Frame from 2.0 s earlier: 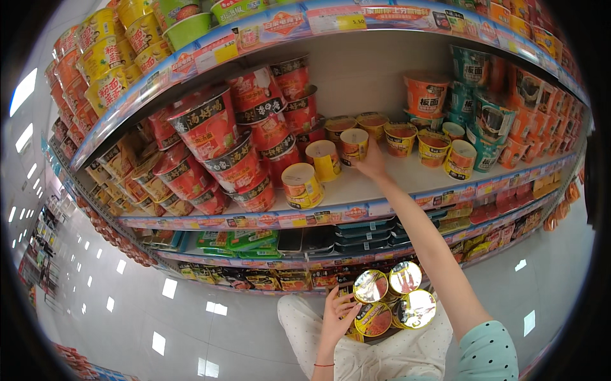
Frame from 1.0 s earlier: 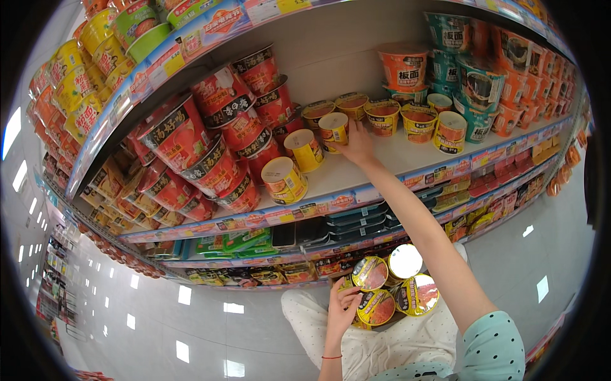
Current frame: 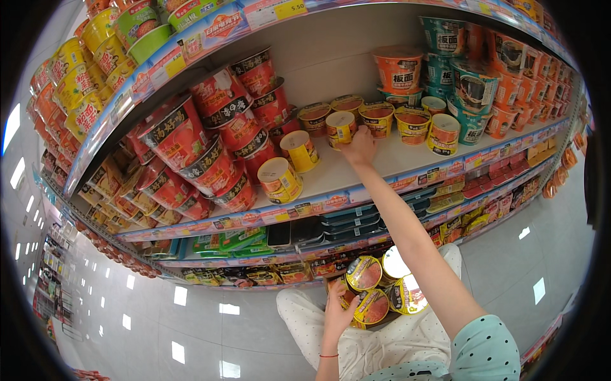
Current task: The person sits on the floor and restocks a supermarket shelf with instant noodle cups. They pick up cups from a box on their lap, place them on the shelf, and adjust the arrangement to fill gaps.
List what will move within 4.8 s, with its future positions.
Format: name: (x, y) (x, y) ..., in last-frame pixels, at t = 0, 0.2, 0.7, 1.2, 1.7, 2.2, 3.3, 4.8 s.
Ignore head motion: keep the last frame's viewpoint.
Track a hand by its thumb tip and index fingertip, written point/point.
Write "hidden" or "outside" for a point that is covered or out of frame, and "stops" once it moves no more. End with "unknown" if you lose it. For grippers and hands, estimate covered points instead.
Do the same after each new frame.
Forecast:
yellow instant noodle cup: (341, 130) (346, 130) (348, 128) (345, 131) (344, 131) (334, 135) (329, 133) (329, 133)
yellow instant noodle cup: (371, 307) (371, 307) (371, 307) (371, 307) (371, 307) (371, 307) (375, 303) (315, 167)
left hand: (358, 298)/(339, 281) (359, 298)/(340, 280) (365, 301)/(343, 282) (384, 315)/(353, 287) (378, 315)/(348, 287) (379, 313)/(349, 288) (386, 318)/(360, 285) (362, 303)/(319, 278)
right hand: (338, 145)/(359, 129) (341, 145)/(365, 130) (346, 144)/(369, 126) (356, 142)/(346, 118) (349, 130)/(335, 123) (328, 147)/(347, 123) (347, 163)/(355, 127) (313, 186)/(330, 142)

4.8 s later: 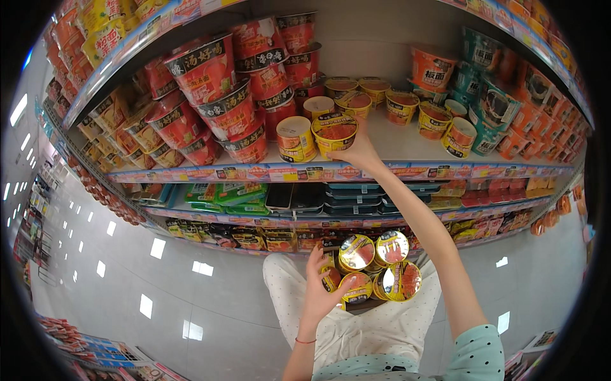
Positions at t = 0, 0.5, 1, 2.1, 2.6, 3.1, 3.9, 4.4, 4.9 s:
yellow instant noodle cup: (400, 282) (400, 282) (400, 282) (377, 234) (376, 136) stops
yellow instant noodle cup: (357, 252) (357, 252) (357, 252) (357, 252) (357, 252) (357, 251) (338, 250) (383, 239) (430, 124)
left hand: (353, 281)/(315, 247) (358, 270)/(335, 240) (363, 270)/(345, 236) (384, 286)/(346, 244) (359, 275)/(333, 246) (365, 267)/(344, 232) (347, 264)/(304, 236) (382, 275)/(340, 230) (363, 277)/(329, 238)
right hand: (327, 154)/(352, 115) (327, 156)/(351, 114) (378, 234)/(378, 170) (383, 262)/(390, 199) (370, 148)/(388, 116) (372, 156)/(387, 120) (388, 191)/(402, 160) (389, 262)/(392, 214) (424, 140)/(447, 108)

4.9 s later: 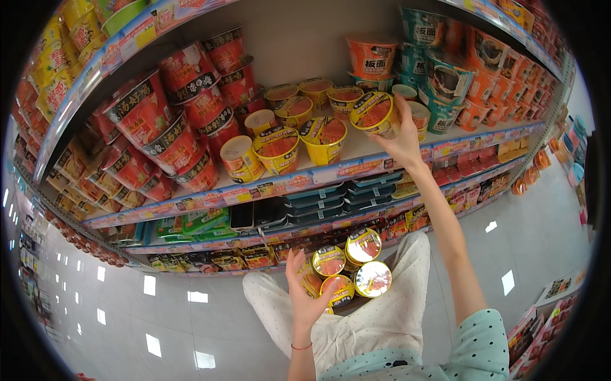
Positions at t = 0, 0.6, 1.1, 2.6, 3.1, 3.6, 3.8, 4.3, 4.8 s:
yellow instant noodle cup: (376, 115) (357, 123) (341, 120) (337, 115) (326, 113) stops
left hand: (337, 281)/(293, 251) (332, 280)/(291, 251) (331, 279)/(293, 250) (327, 151)/(323, 129) (325, 154)/(328, 131) (322, 159)/(306, 120) (316, 160)/(301, 123) (326, 159)/(299, 125) (325, 157)/(298, 126)
right hand: (373, 133)/(392, 94) (358, 134)/(353, 100) (347, 131)/(349, 106) (348, 130)/(350, 110) (339, 120)/(342, 115) (319, 152)/(327, 122) (321, 151)/(330, 120) (339, 115)/(336, 110) (338, 119)/(334, 109)

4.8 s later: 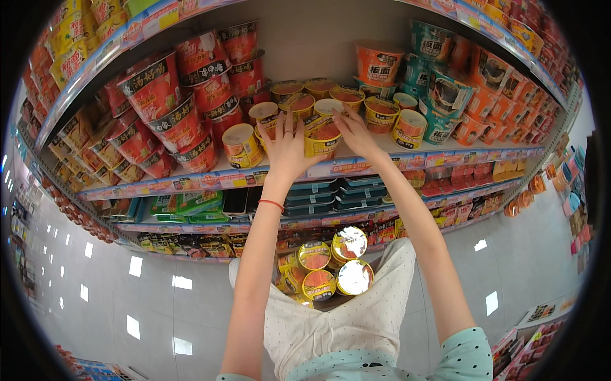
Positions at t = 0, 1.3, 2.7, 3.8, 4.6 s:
yellow instant noodle cup: (354, 278) (369, 242) (362, 129) (348, 133) (348, 133)
yellow instant noodle cup: (319, 285) (319, 285) (320, 285) (327, 269) (296, 82)
left hand: (320, 154)/(298, 122) (319, 300)/(307, 274) (332, 303)/(314, 271) (342, 290)/(299, 245) (313, 289)/(285, 262)
right hand: (337, 120)/(334, 110) (365, 265)/(379, 223) (350, 143)/(378, 114) (346, 287)/(347, 250) (294, 82)/(298, 59)

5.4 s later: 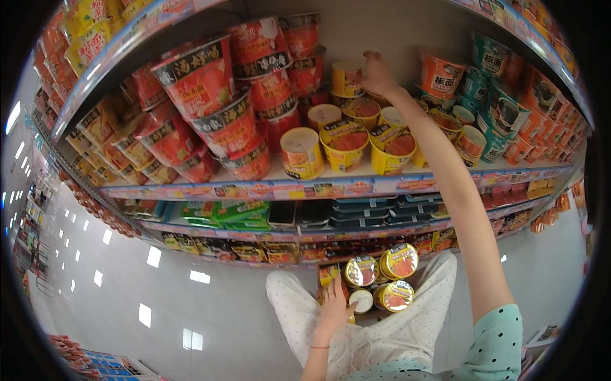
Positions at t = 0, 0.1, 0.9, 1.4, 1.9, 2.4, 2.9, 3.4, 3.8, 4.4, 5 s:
yellow instant noodle cup: (399, 261) (399, 261) (399, 261) (396, 261) (372, 285) (421, 152) (383, 80) stops
yellow instant noodle cup: hidden hidden (339, 296) (339, 296) (339, 296) (339, 296) (339, 296) (337, 291) (338, 293) (325, 296) (384, 218)
left hand: (357, 303)/(336, 276) (360, 303)/(341, 275) (356, 308)/(339, 283) (364, 310)/(347, 285) (380, 301)/(356, 275) (357, 297)/(331, 270) (348, 299)/(325, 282) (337, 297)/(316, 288) (334, 294)/(319, 288) (305, 299)/(319, 286) (328, 293)/(334, 288)
right hand: (351, 76)/(365, 59) (353, 80)/(362, 67) (400, 224)/(391, 205) (392, 278)/(401, 238) (387, 306)/(392, 261) (415, 189)/(445, 119) (377, 86)/(395, 63) (379, 85)/(393, 61) (415, 116)/(412, 85) (369, 290)/(358, 267) (380, 230)/(399, 164)

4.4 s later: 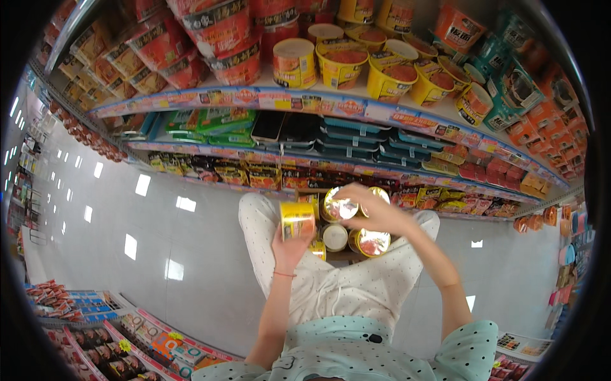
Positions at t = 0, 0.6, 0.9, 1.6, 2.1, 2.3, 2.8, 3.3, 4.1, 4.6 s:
yellow instant noodle cup: (298, 220) (367, 96) (375, 5) (362, 20) (368, 23) stops
yellow instant noodle cup: (317, 249) (317, 249) (317, 249) (311, 240) (313, 243) (314, 243) (319, 226) (329, 221) (444, 25) (423, 35)
left hand: (279, 226)/(296, 215) (303, 224)/(310, 220) (306, 227)/(306, 222) (328, 255)/(312, 236) (327, 267)/(316, 237) (327, 265)/(316, 238) (324, 231)/(299, 204) (292, 253)/(311, 206) (327, 239)/(314, 223) (331, 246)/(314, 228)
right hand: (344, 223)/(337, 195) (365, 145)/(395, 77) (367, 17)/outside (350, 30)/(363, 4) (381, 42)/(405, 9) (399, 77)/(413, 39) (392, 158)/(389, 118) (353, 265)/(358, 189) (441, 39)/(466, 17) (418, 33)/(431, 22)

